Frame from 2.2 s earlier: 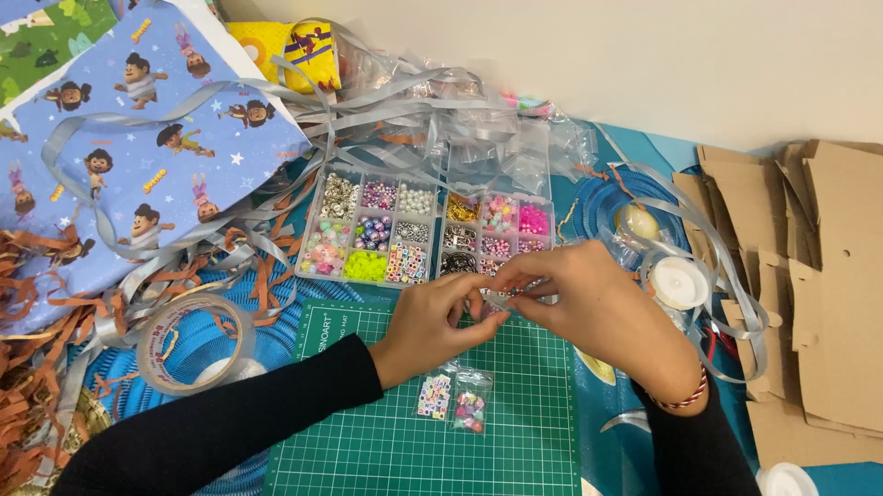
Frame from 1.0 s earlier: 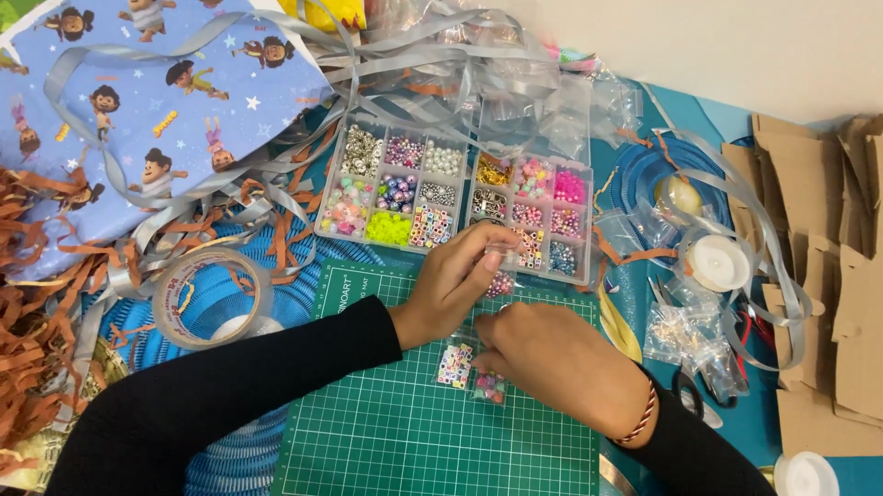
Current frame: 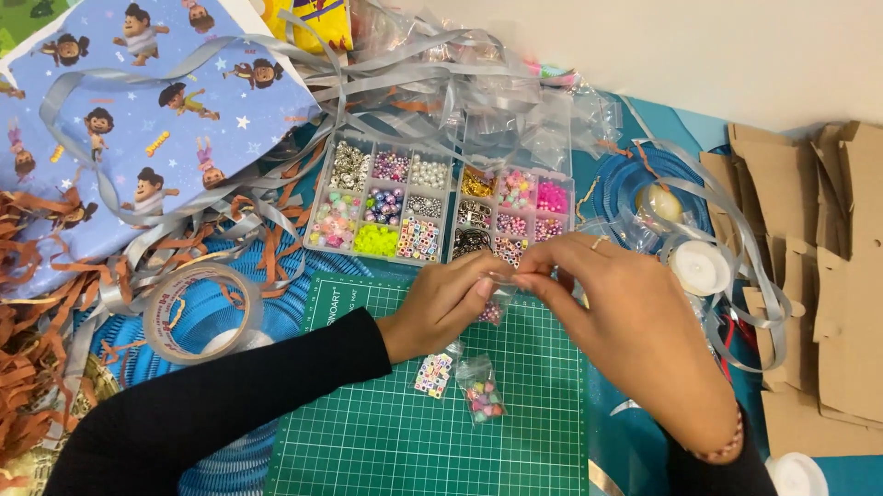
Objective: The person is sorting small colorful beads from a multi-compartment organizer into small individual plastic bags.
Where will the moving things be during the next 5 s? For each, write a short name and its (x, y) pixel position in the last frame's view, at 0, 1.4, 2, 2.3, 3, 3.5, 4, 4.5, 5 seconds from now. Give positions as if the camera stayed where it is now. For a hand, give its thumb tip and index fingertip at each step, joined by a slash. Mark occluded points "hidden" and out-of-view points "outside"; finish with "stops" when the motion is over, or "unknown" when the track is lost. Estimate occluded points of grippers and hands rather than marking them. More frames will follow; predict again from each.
small clear bag of pink beads: (493, 303) (508, 322) (522, 339) (524, 336) (511, 286) (508, 211) (570, 196) (559, 208) (556, 209)
left hand: (491, 281)/(515, 277) (521, 345)/(543, 313) (524, 360)/(537, 329) (528, 353)/(540, 321) (519, 308)/(524, 273) (524, 218)/(522, 179) (585, 214)/(579, 182) (575, 226)/(570, 196) (572, 224)/(566, 196)
right hand: (522, 280)/(526, 277) (535, 328)/(527, 338) (543, 231)/(534, 229) (535, 232)/(533, 225) (541, 226)/(540, 216) (561, 213)/(560, 200) (608, 181)/(596, 168) (579, 203)/(576, 194) (579, 208)/(573, 196)

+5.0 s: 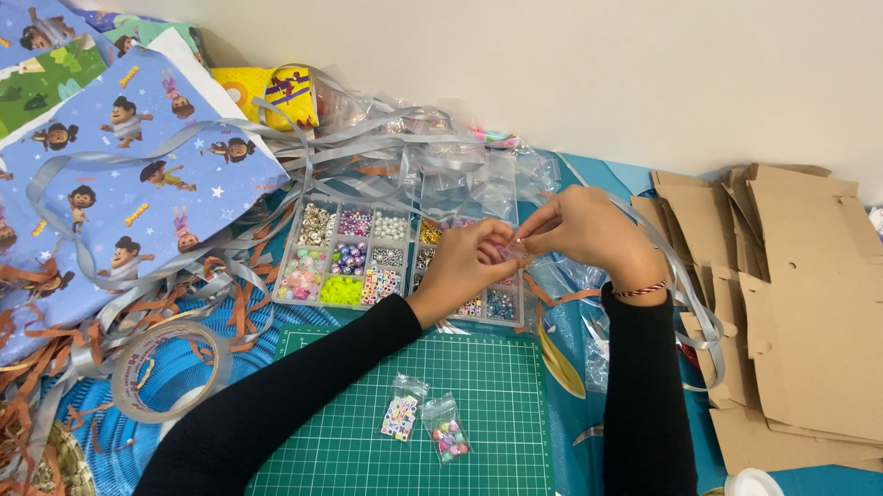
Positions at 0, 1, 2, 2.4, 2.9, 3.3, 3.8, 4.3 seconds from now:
small clear bag of pink beads: (505, 252) (506, 249) (505, 242) (502, 241) (495, 236) stops
left hand: (520, 265)/(513, 241) (519, 262)/(514, 238) (523, 249)/(515, 224) (519, 244)/(509, 223) (510, 236)/(499, 215) stops
right hand: (523, 250)/(518, 240) (516, 241)/(517, 235) (552, 191)/(556, 186) (587, 235)/(587, 240) (521, 268)/(507, 261) (499, 276)/(504, 274) (498, 271)/(501, 267) (516, 270)/(511, 263)

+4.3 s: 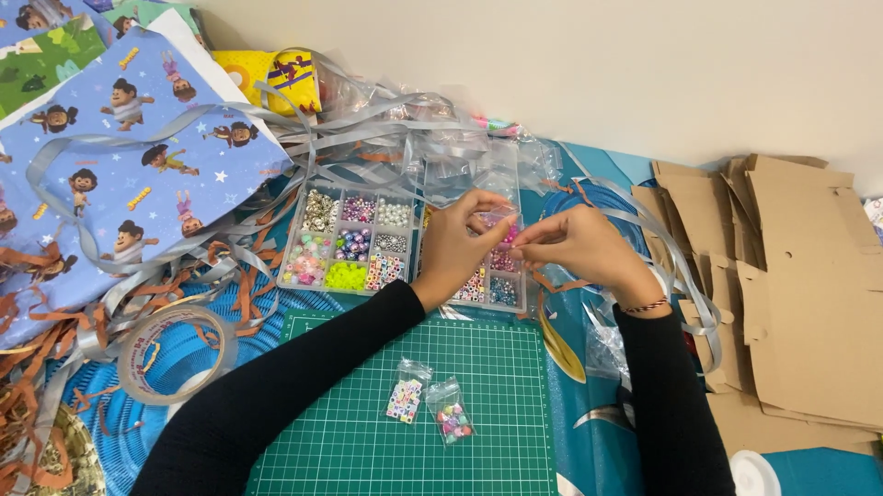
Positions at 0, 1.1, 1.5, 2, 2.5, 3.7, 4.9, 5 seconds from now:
small clear bag of pink beads: (495, 222) (513, 237) (511, 237) (501, 220) (501, 221) (501, 222) (514, 236) (515, 238)
left hand: (511, 221)/(506, 203) (528, 252)/(524, 223) (528, 252)/(523, 222) (516, 224)/(509, 201) (517, 225)/(509, 202) (518, 230)/(511, 205) (525, 249)/(524, 221) (527, 254)/(526, 225)
right hand: (520, 256)/(514, 248) (532, 237)/(524, 221) (530, 232)/(524, 216) (540, 218)/(537, 216) (516, 258)/(508, 255) (500, 261)/(510, 262) (533, 231)/(526, 217) (533, 233)/(529, 219)

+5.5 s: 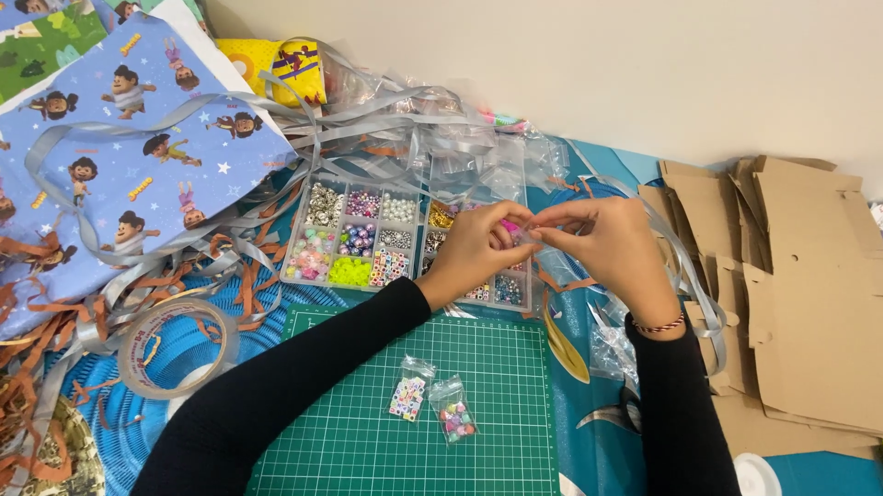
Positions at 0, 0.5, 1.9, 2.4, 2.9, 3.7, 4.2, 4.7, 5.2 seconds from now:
left hand: (531, 251)/(533, 223) (523, 233)/(518, 209) stops
right hand: (535, 230)/(531, 217) (553, 235)/(549, 237) (512, 294)/(518, 299) (501, 299)/(513, 306) (501, 287)/(510, 297) (504, 301)/(504, 304) (509, 295)/(510, 302) (508, 291)/(509, 294) (504, 299)/(511, 303)

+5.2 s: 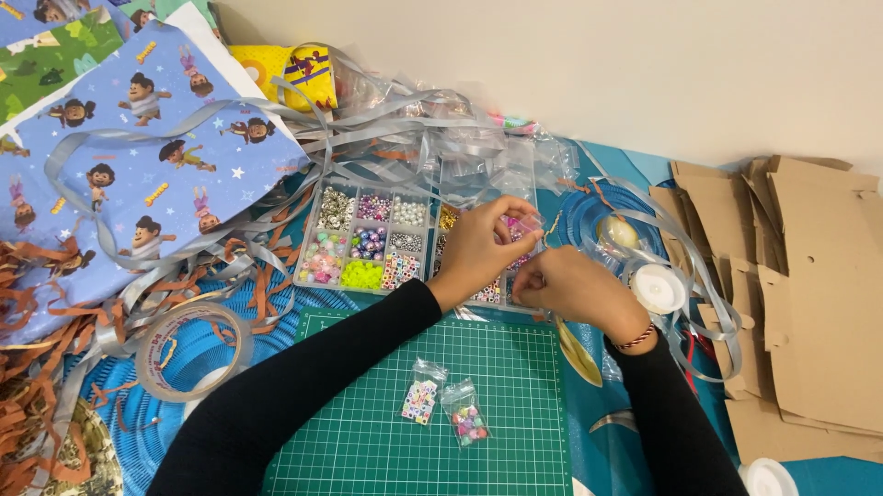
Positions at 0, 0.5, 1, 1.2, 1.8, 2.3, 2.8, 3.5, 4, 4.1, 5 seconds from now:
small clear bag of pink beads: (523, 226) (525, 230) (522, 224) (522, 224) (520, 223) (516, 221) (526, 231) (513, 215) stops
left hand: (536, 238)/(532, 215) (538, 245)/(535, 218) (534, 235)/(534, 211) (532, 234)/(532, 210) (534, 233)/(532, 210) (530, 230)/(523, 209) (539, 244)/(537, 218) (531, 217)/(527, 198) (529, 214)/(523, 199) (529, 216)/(522, 199) (531, 222)/(523, 202)
right hand: (514, 302)/(520, 305) (560, 221)/(560, 216) (562, 220)/(560, 214) (535, 257)/(533, 256) (516, 268)/(532, 262) (521, 261)/(526, 254) (551, 222)/(544, 209) (556, 202)/(557, 201) (543, 271)/(534, 275) (547, 268)/(540, 272) (504, 263)/(514, 260)

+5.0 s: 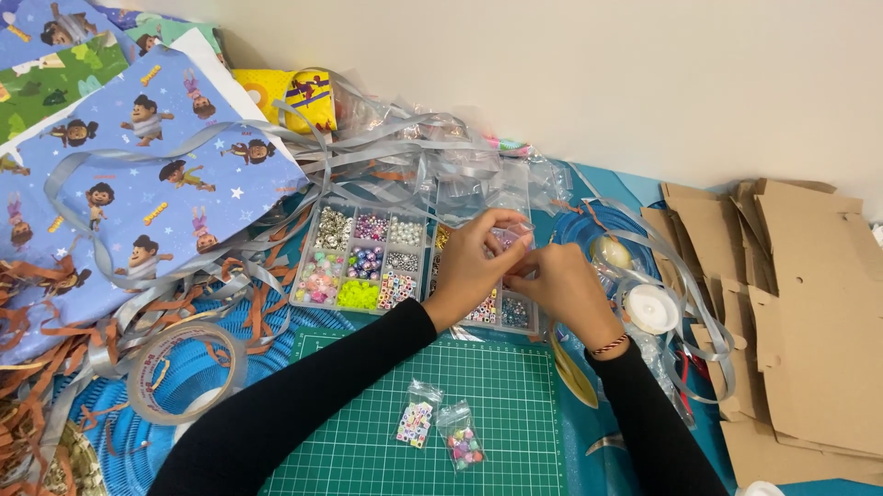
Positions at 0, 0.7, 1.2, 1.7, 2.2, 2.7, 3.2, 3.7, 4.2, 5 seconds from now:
small clear bag of pink beads: (510, 237) (511, 242) (519, 254) (519, 251) (515, 243) (515, 244) (517, 244) (517, 244) (519, 245) (510, 234)
left hand: (526, 242)/(519, 223) (526, 249)/(521, 227) (532, 270)/(530, 243) (531, 263)/(530, 240) (528, 252)/(534, 229) (529, 250)/(533, 227) (527, 252)/(533, 231) (529, 254)/(534, 232) (530, 257)/(534, 234) (528, 246)/(526, 222)
right hand: (500, 283)/(510, 279) (552, 260)/(547, 250) (541, 244)/(538, 232) (541, 243)/(532, 227) (543, 286)/(542, 286) (544, 313)/(540, 309) (568, 330)/(567, 330) (558, 332)/(550, 310) (581, 306)/(581, 292) (555, 229)/(555, 221)

